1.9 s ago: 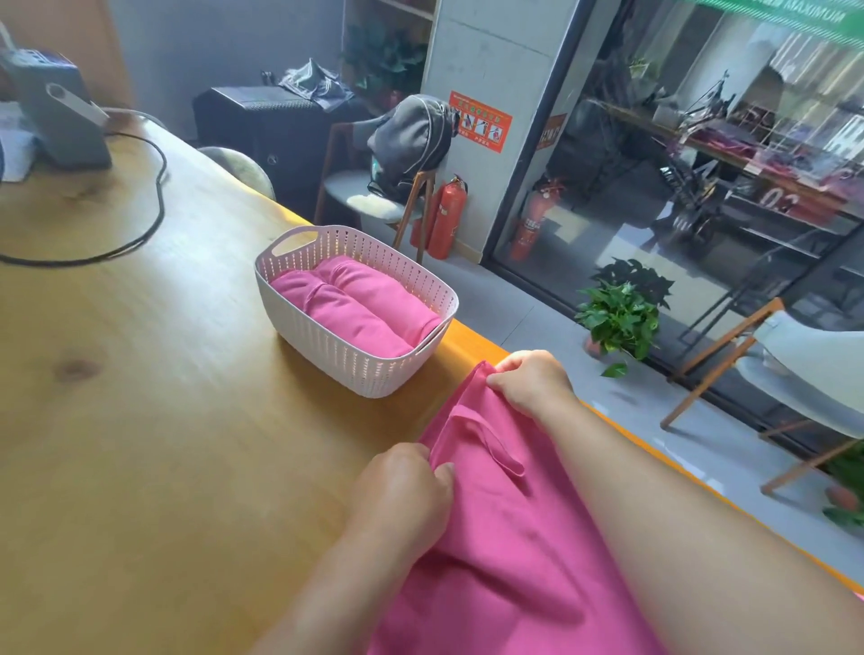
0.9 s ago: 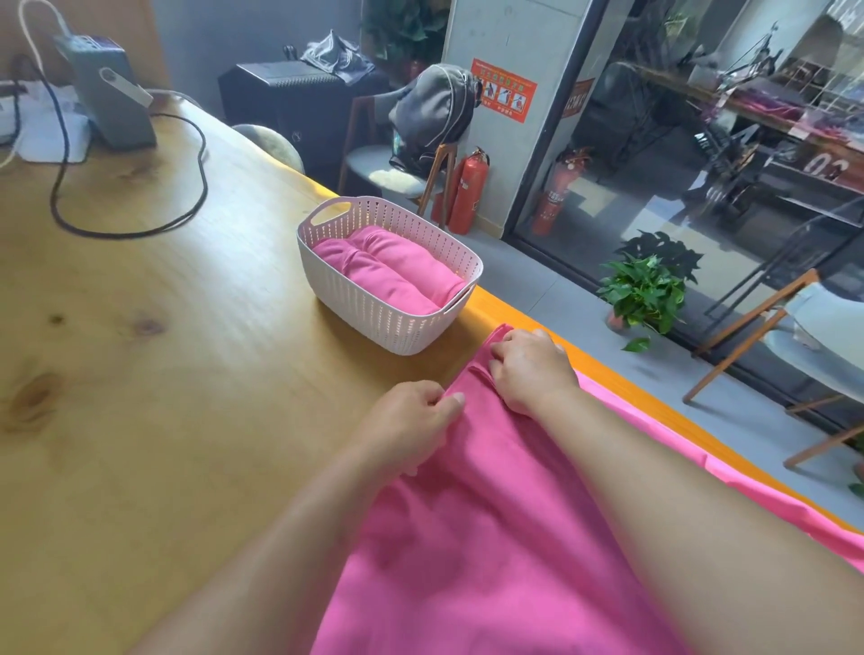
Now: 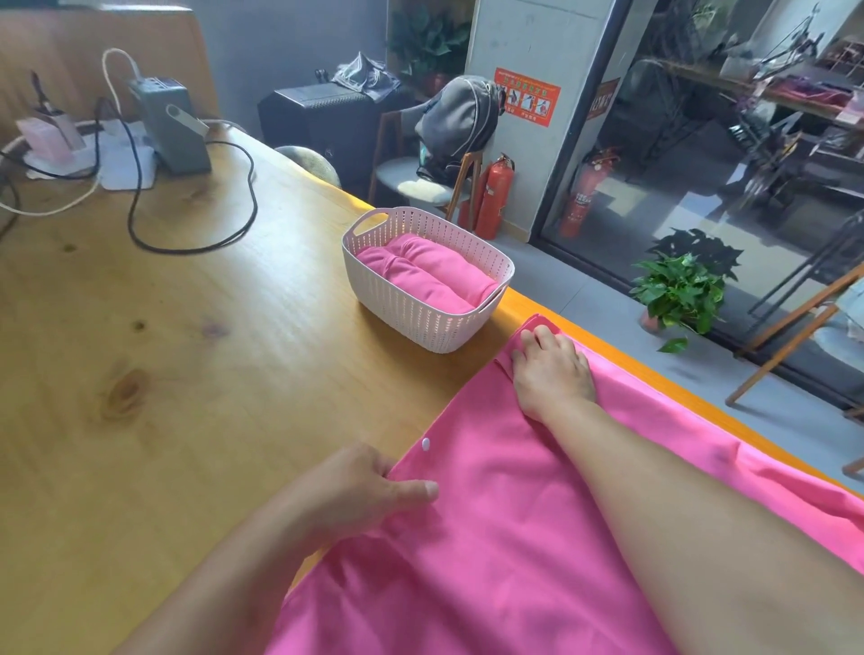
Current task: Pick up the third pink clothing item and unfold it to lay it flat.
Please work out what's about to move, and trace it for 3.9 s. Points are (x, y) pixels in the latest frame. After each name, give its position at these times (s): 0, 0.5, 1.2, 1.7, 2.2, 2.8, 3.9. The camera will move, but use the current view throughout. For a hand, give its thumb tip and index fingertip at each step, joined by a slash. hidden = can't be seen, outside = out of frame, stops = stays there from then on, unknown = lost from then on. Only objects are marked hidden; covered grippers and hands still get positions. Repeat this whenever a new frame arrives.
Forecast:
large pink cloth with white button: (607, 574) (606, 573) (706, 601) outside outside outside outside
left hand: (442, 481)/(413, 516) (386, 504)/(356, 538) (370, 508)/(330, 534) (325, 565)/(280, 588) (229, 651)/outside outside outside/(345, 568)
right hand: (517, 346)/(524, 343) (533, 331)/(535, 335) (423, 432)/(451, 389) (386, 472)/(426, 415) (355, 511)/(392, 450) (352, 512)/(391, 453) (390, 474)/(418, 415)

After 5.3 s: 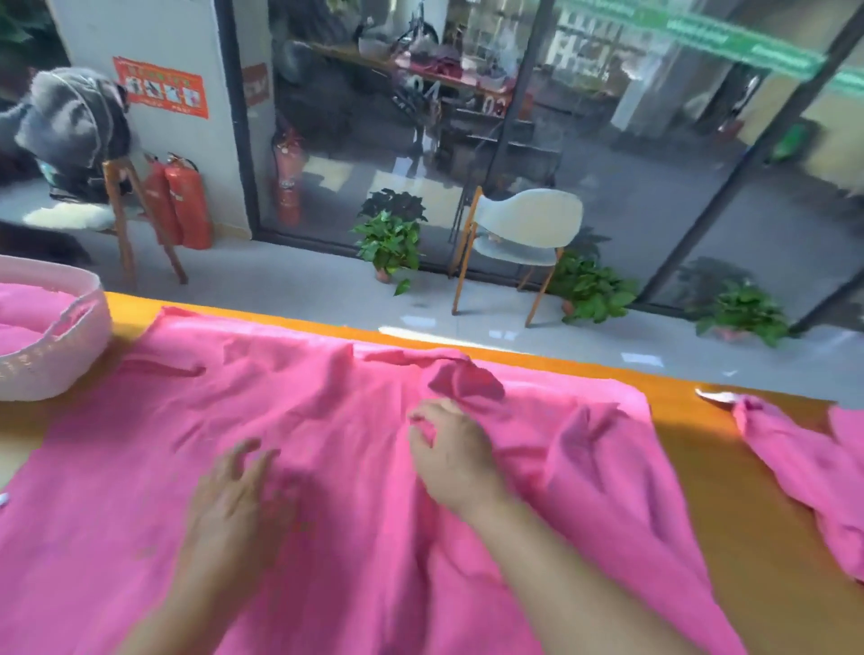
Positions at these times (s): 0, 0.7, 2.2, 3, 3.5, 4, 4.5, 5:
large pink cloth with white button: (337, 500) (440, 475) (432, 436) (563, 487) (558, 485) (553, 484) (550, 500) (566, 510)
left hand: (290, 491)/(270, 465) (615, 427)/(582, 407) (598, 401)/(608, 403) (641, 384)/(644, 389) (654, 373)/(647, 373) (653, 376)/(650, 377) (637, 371)/(647, 369) (631, 370)/(634, 370)
right hand: (415, 428)/(406, 424) (650, 445)/(634, 440) (639, 400)/(635, 403) (660, 407)/(658, 412) (653, 392)/(649, 415) (657, 389)/(673, 412) (638, 413)/(627, 410) (647, 443)/(663, 464)

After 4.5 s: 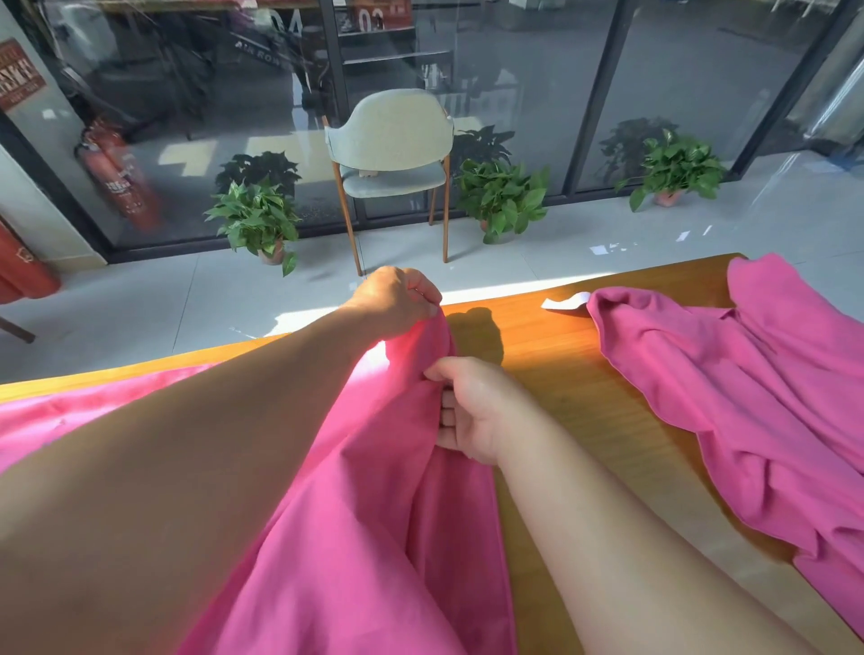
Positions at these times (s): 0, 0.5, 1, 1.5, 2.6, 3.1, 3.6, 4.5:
large pink cloth with white button: (297, 560) (342, 555) (137, 492) (54, 598) outside outside outside outside
left hand: (433, 309)/(440, 303) (433, 308)/(442, 304) (422, 374)/(432, 377) (457, 460)/(443, 390) (494, 587)/(450, 466) outside/(490, 583) outside outside
right hand: (419, 378)/(409, 376) (443, 416)/(463, 442) (443, 426)/(469, 452) (447, 581)/(446, 598) outside outside outside outside

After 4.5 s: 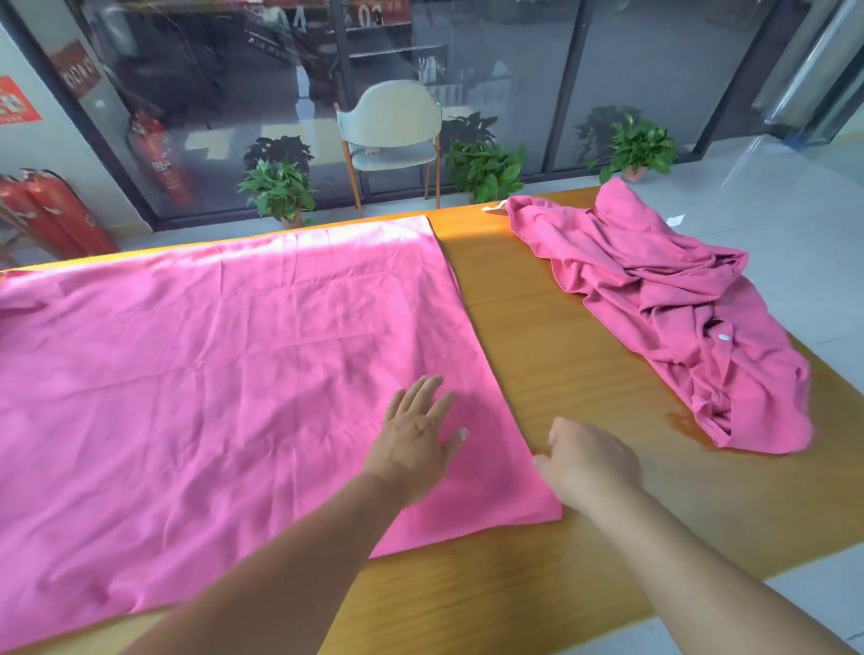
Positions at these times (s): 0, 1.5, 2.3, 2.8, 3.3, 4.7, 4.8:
large pink cloth with white button: (216, 371) (200, 402) (223, 393) (222, 392) (232, 389) (204, 409) (204, 406)
left hand: (464, 422)/(456, 381) outside (62, 643)/(31, 573) outside outside outside outside
right hand: (538, 450)/(551, 447) (438, 541)/(423, 555) (205, 555)/(251, 477) (141, 557)/(178, 481) outside/(10, 556) (44, 635)/(120, 526) (110, 610)/(188, 504)

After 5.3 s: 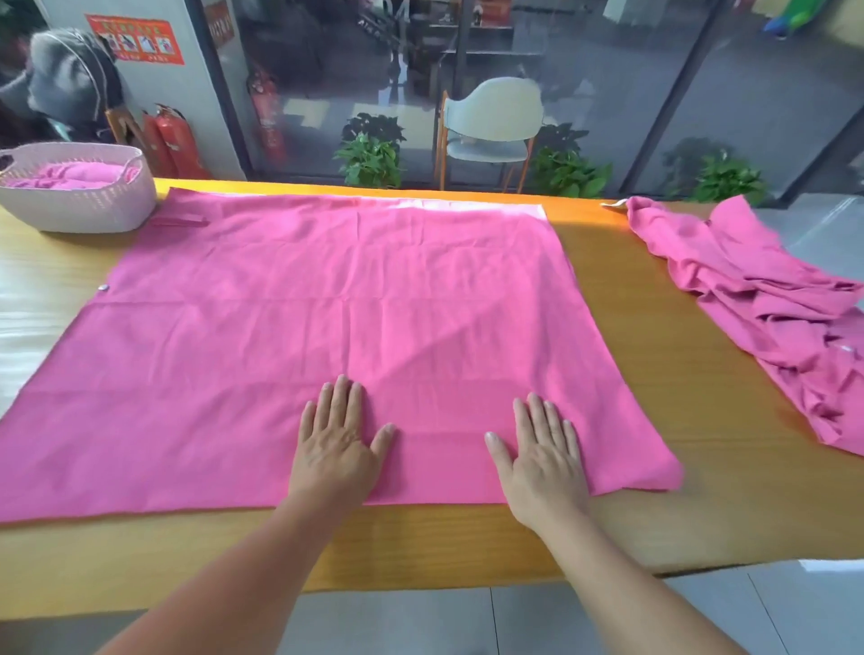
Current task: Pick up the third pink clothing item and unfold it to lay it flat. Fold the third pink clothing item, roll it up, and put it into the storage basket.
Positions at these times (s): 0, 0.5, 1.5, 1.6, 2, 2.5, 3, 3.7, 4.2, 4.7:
large pink cloth with white button: (348, 321) (350, 320) (365, 312) (363, 313) (363, 322) (373, 320) (373, 320) (357, 316) (344, 316) (345, 318)
left hand: (387, 421)/(350, 378) (520, 439)/(484, 385) (612, 511)/(590, 432) (608, 505)/(593, 436) (593, 469)/(578, 417) (480, 467)/(454, 405) (409, 455)/(381, 443) (322, 266)/(316, 250) (255, 211)/(240, 197) (216, 208)/(219, 209)
right hand: (496, 433)/(524, 393) (593, 444)/(622, 407) (672, 492)/(680, 493) (681, 498)/(681, 497) (590, 411)/(582, 374) (510, 474)/(506, 460) (479, 437)/(497, 443) (346, 267)/(347, 243) (324, 237)/(332, 224) (327, 253)/(338, 241)

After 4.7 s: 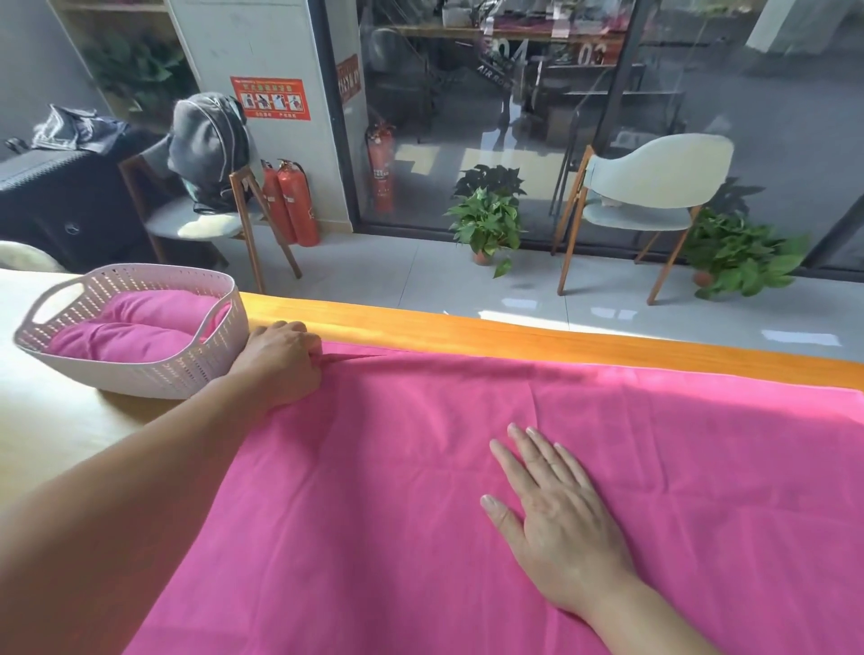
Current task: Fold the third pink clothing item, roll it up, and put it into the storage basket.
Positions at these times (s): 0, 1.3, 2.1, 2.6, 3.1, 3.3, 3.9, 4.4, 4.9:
large pink cloth with white button: (493, 574) (512, 606) outside outside outside outside (537, 487) (533, 490) (530, 491)
left hand: (316, 359)/(320, 355) (459, 408)/(432, 366) outside unknown
right hand: (487, 490)/(496, 443) (578, 432)/(603, 386) outside outside outside outside (610, 360)/(626, 380) (620, 356)/(627, 377) (610, 351)/(636, 361)

